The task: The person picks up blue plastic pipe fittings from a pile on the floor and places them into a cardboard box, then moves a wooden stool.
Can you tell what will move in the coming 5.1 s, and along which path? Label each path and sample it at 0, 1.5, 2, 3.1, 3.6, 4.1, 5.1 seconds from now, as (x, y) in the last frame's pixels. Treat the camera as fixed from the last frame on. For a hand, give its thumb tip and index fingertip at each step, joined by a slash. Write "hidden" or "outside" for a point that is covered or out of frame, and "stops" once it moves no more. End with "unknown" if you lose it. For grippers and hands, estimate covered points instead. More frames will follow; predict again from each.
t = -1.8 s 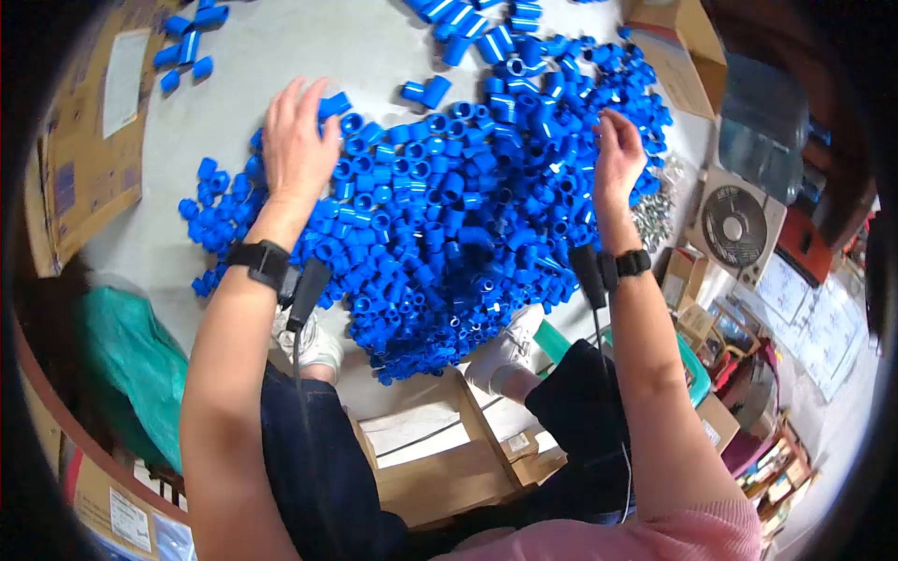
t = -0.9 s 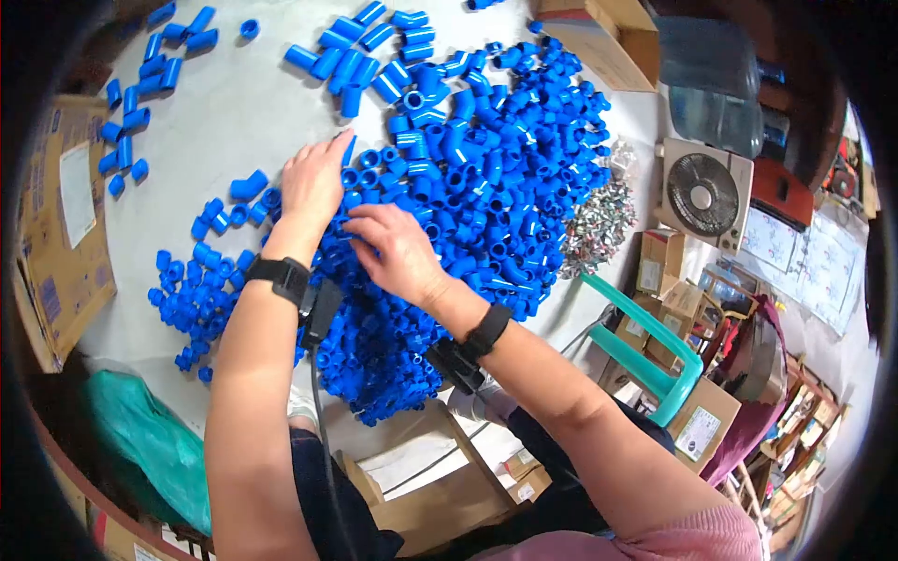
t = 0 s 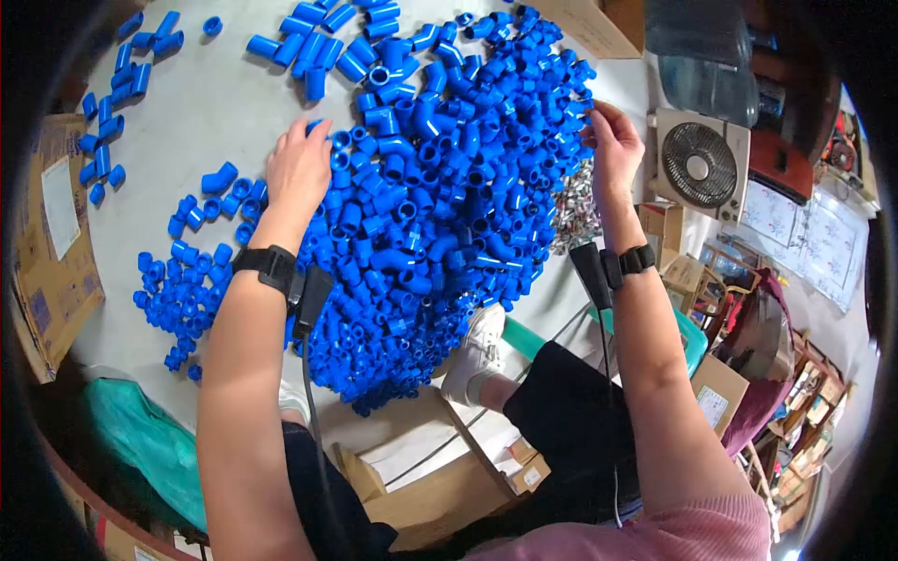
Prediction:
blue plastic pipe coupling: (317, 129) (277, 146) (269, 166) outside (616, 551) (649, 507) hidden
blue plastic pipe coupling: hidden hidden (304, 121) outside (703, 498) (683, 483) (691, 468)
left hand: (328, 144)/(329, 118) (263, 128)/(270, 125) (268, 154)/(269, 147) unknown
right hand: (598, 112)/(596, 103) (329, 85)/(318, 50) (322, 118)/(303, 109) outside/(746, 557) (700, 503)/(709, 491) (680, 488)/(687, 478) (686, 472)/(696, 461)

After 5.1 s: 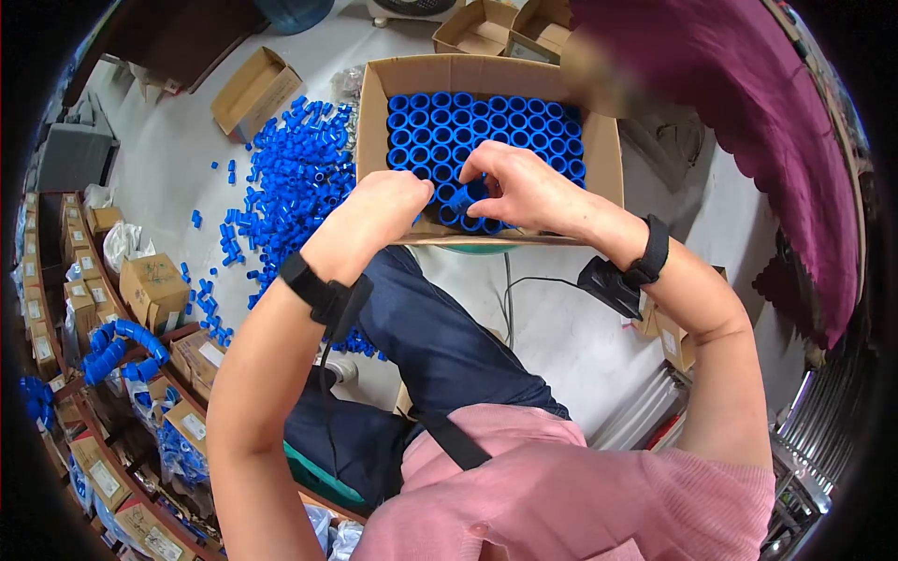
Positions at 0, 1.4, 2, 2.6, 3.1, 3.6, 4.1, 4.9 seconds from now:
blue plastic pipe coupling: (457, 205) (421, 195) hidden hidden hidden hidden hidden hidden
left hand: (408, 218)/(418, 198) (386, 203)/(391, 189) (386, 197)/(389, 192) (289, 258)/(287, 247) (227, 380)/(235, 373) (261, 382)/(262, 373) (296, 370)/(298, 352) (387, 224)/(355, 189)
right hand: (481, 214)/(474, 183) (437, 203)/(425, 181) (442, 229)/(431, 213) (534, 164)/(537, 161) (439, 313)/(449, 329) (504, 317)/(498, 328) (623, 224)/(625, 208) (610, 243)/(627, 209)

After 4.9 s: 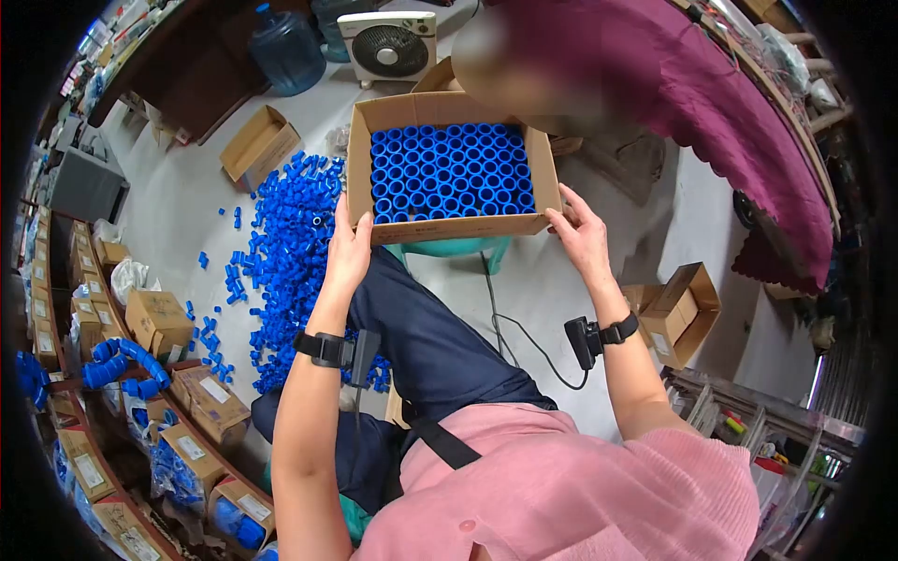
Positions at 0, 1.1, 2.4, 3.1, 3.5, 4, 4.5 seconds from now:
cardboard box of blue fittings: (452, 168) (450, 167) (441, 150) stops
left hand: (370, 215)/(346, 194) (370, 216)/(346, 193) (258, 344)/(285, 358) (266, 378)/(274, 375) (275, 369)/(271, 364) (219, 347)/(222, 339) (203, 350)/(205, 344)
right hand: (550, 213)/(562, 186) (446, 129)/(450, 127) (424, 180)/(447, 210) (160, 330)/(180, 351) (231, 297)/(239, 312) (208, 291)/(214, 305) (214, 257)/(217, 270)

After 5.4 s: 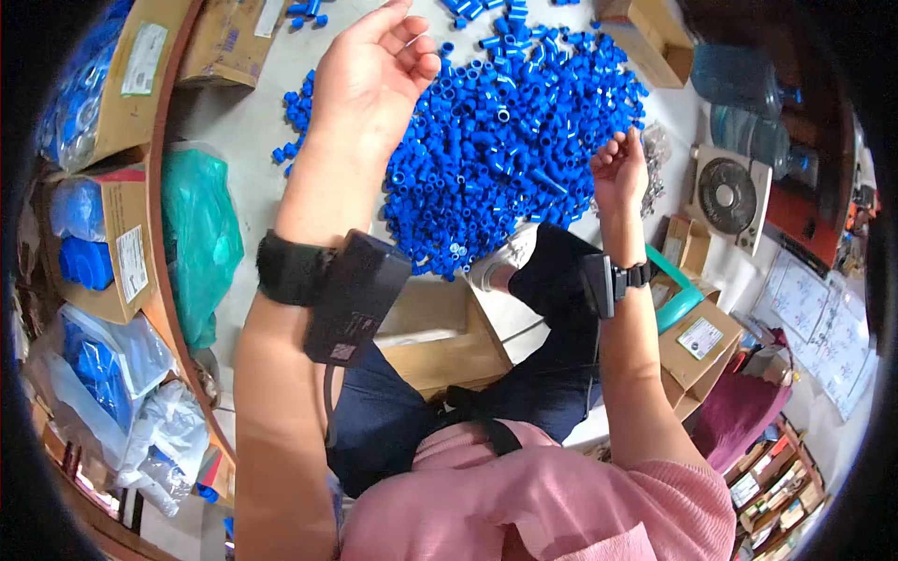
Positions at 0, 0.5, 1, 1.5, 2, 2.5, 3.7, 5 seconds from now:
blue plastic pipe coupling: (313, 7) (313, 7) (313, 7) (313, 7) (313, 7) (313, 7) (348, 49) (720, 397)
blue plastic pipe coupling: hidden hidden hidden hidden hidden (471, 8) (530, 50) (719, 426)
short blue pipe fitting: (321, 21) (321, 21) (321, 21) (321, 21) (336, 23) (402, 13) (402, 13) hidden
left hand: (396, 10)/(411, 3) outside (362, 42)/(366, 45) (315, 27)/(304, 18) (340, 20)/(331, 15) (332, 17)/(320, 1) (355, 51)/(346, 34) (712, 410)/(725, 398)

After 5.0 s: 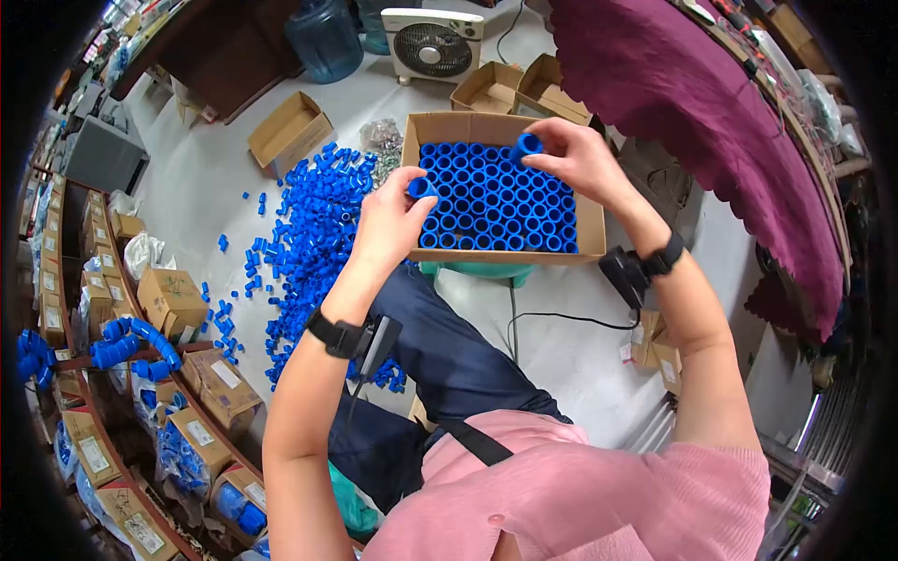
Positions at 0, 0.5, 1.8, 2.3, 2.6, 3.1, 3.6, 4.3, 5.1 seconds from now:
blue plastic pipe coupling: (420, 188) hidden (428, 136) hidden hidden hidden hidden hidden hidden
blue plastic pipe coupling: (528, 146) (459, 136) (446, 138) hidden hidden hidden hidden hidden hidden
left hand: (433, 201)/(423, 176) (432, 147)/(431, 134) (421, 142)/(422, 131) (222, 323)/(240, 336) (225, 395)/(235, 399) (228, 427)/(230, 421) (108, 433)/(113, 425) (88, 423)/(91, 414) (106, 435)/(110, 425)
right hand: (531, 161)/(532, 138) (461, 147)/(461, 130) (448, 152)/(460, 141) (567, 200)/(580, 223) (404, 348)/(422, 347) (445, 321)/(452, 328) (510, 417)/(519, 428) outside (580, 533)/(582, 529)

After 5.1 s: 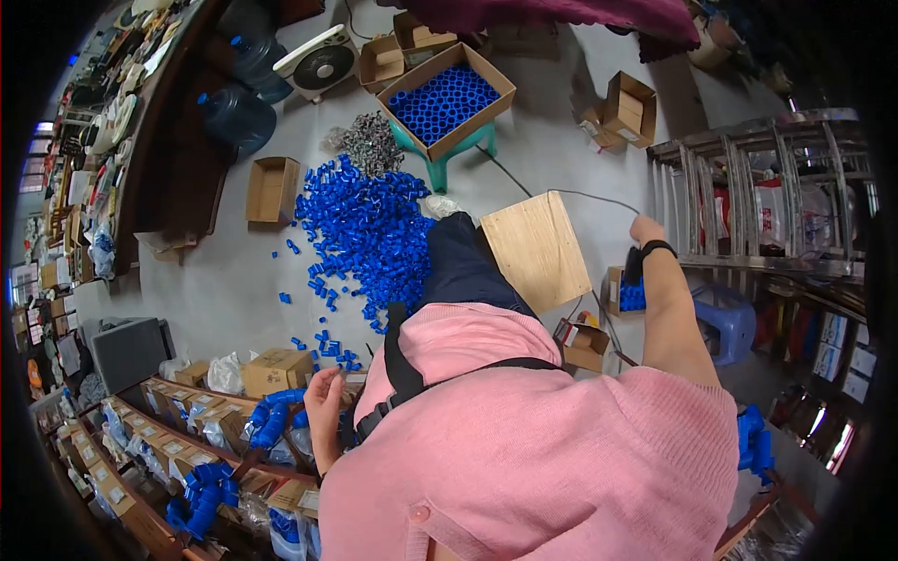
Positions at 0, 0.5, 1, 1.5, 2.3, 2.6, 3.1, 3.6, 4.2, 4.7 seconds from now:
wooden stool: (536, 251) (536, 251) (536, 251) (536, 251) (536, 251) (536, 251) (533, 228) (588, 187) (607, 155) (617, 157)
right hand: (638, 226)/(639, 227) (663, 247)/(663, 248) (698, 369)/(700, 369) (675, 379)/(677, 375) (618, 416)/(621, 411) (596, 290)/(602, 287) (573, 242)/(582, 247) (636, 196)/(642, 200) (635, 146)/(644, 149) (658, 173)/(659, 172)

